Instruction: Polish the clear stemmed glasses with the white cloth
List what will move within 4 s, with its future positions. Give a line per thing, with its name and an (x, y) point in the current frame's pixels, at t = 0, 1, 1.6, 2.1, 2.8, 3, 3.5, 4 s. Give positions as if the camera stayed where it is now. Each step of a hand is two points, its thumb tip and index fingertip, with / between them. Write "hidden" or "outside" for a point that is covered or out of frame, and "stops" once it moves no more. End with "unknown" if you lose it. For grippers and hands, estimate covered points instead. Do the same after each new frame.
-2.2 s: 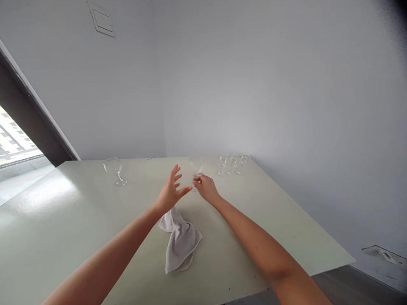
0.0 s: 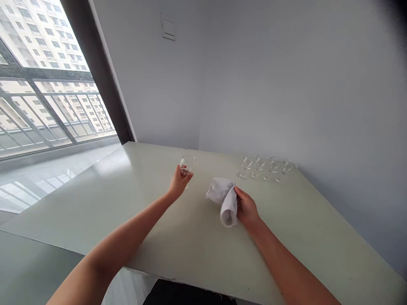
white cloth: (224, 199) (206, 212) (217, 212) (217, 208) (215, 209) (220, 212) (217, 209) (225, 203)
clear stemmed glass: (187, 165) (199, 195) (208, 202) (209, 196) (208, 196) (210, 201) (209, 196) (210, 204)
left hand: (192, 173)/(187, 169) (204, 197)/(209, 186) (211, 203)/(208, 206) (209, 203)/(207, 198) (207, 199)/(207, 195) (210, 204)/(207, 212) (208, 199)/(206, 196) (211, 203)/(206, 214)
right hand: (235, 187)/(232, 192) (215, 199)/(208, 204) (219, 208)/(216, 209) (225, 193)/(220, 199) (226, 192)/(220, 199) (226, 205)/(218, 206) (222, 200)/(217, 205) (232, 205)/(231, 209)

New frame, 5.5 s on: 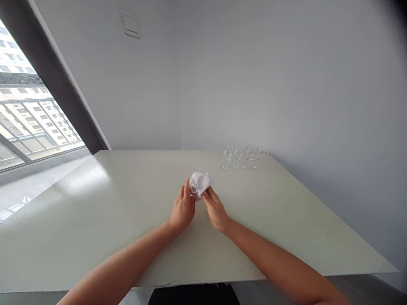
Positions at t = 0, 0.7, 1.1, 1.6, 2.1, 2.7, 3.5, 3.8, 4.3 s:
white cloth: (200, 184) (193, 220) (202, 171) (200, 168) (187, 174) (192, 185) (182, 212) stops
clear stemmed glass: (196, 188) (189, 194) (187, 173) (180, 150) (174, 150) (173, 146) (173, 150) (197, 159) (217, 158)
left hand: (192, 195)/(188, 178) (190, 193)/(195, 181) (190, 168)/(189, 170) (185, 153)/(181, 148) (178, 151)/(180, 153) (183, 153)/(176, 141) (184, 157)/(175, 146) (203, 170)/(194, 150) (198, 165)/(193, 154)
right hand: (203, 191)/(199, 180) (200, 201)/(197, 206) (198, 179)/(196, 179) (201, 161)/(199, 165) (191, 175)/(184, 179) (194, 163)/(186, 168) (188, 175)/(188, 172) (196, 172)/(194, 172) (215, 165)/(214, 164)

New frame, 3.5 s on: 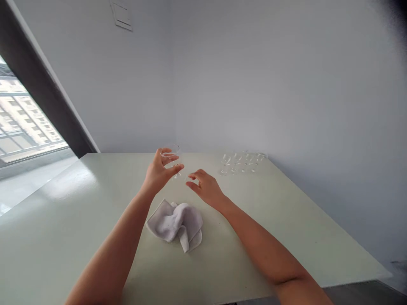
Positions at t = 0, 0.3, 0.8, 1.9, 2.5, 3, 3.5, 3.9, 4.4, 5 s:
white cloth: (177, 224) (177, 224) (177, 224) (176, 228) (178, 229) (173, 235) (174, 240) (179, 239) (178, 236) (188, 199)
clear stemmed glass: (172, 160) (197, 169) (216, 164) stops
left hand: (183, 166)/(173, 153) (204, 179)/(194, 157) (198, 173)/(192, 161) (161, 217)/(164, 212) (159, 216)/(162, 202) (162, 222)/(160, 219) (160, 214)/(158, 217) (162, 210)/(155, 217) (157, 213)/(155, 200) (198, 215)/(192, 196)
right hand: (187, 184)/(187, 181) (196, 180)/(194, 180) (214, 170)/(212, 169) (192, 216)/(193, 216) (200, 214)/(198, 215) (193, 251)/(189, 256) (198, 228)/(199, 227) (200, 226)/(198, 216) (204, 230)/(196, 226) (204, 221)/(197, 221)

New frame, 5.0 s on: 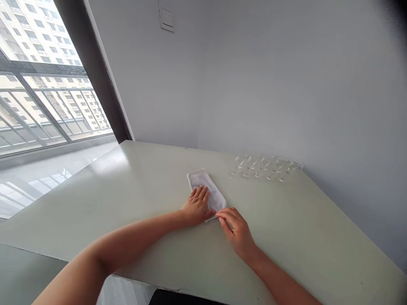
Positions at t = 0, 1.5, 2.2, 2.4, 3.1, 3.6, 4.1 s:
white cloth: (207, 193) (98, 175) (179, 211) (109, 191) (192, 221) (214, 208) (304, 227)
left hand: (214, 210)/(210, 192) (117, 179)/(115, 175) (176, 239)/(183, 217) (121, 202)/(120, 191) (196, 237)/(201, 224) (190, 239)/(193, 232) (198, 214)/(200, 208)
right hand: (221, 218)/(214, 216) (227, 203)/(223, 206) (228, 205)/(224, 205) (228, 204)/(224, 205) (224, 204)/(217, 201) (201, 218)/(202, 199) (281, 216)/(289, 212)

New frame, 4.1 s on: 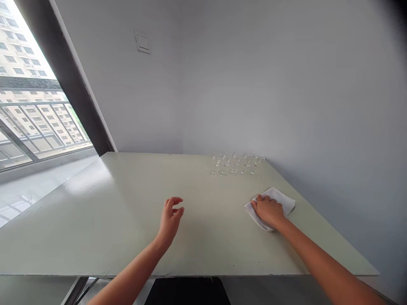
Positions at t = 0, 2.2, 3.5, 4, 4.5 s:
white cloth: (270, 208) (214, 230) stops
clear stemmed glass: (226, 164) (226, 164) (138, 166) (133, 171) (133, 169)
left hand: (181, 207)/(183, 202) (160, 166)/(157, 165) (146, 172)/(143, 170) (141, 172)/(138, 169) (138, 182)/(134, 177)
right hand: (252, 201)/(259, 197) (205, 202)/(205, 206) (204, 202)/(205, 206) (204, 203)/(205, 207) (231, 171)/(236, 164)

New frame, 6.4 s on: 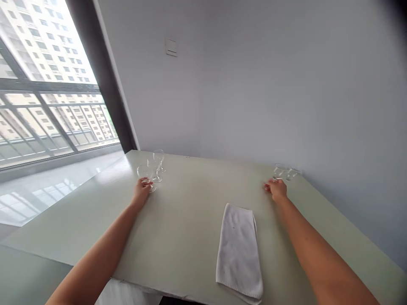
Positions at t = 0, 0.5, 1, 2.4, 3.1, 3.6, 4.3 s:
white cloth: (239, 252) (239, 252) (239, 252) (239, 252) (239, 252) (237, 252) (199, 204)
clear stemmed glass: (277, 175) (238, 173) (167, 194) (135, 188) stops
clear stemmed glass: (291, 176) (291, 176) (291, 176) (274, 178) (146, 210) (124, 206) (126, 203)
left hand: (151, 186)/(149, 180) (156, 183)/(156, 177) (175, 196)/(171, 195) (112, 196)/(99, 193) (158, 206)/(157, 204) (134, 207)/(131, 204) (178, 241)/(178, 235)
right hand: (266, 181)/(271, 177) (231, 182)/(232, 177) (212, 199)/(208, 191) (258, 181)/(257, 179) (192, 225)/(184, 207) (229, 237)/(229, 220) (190, 211)/(188, 194)

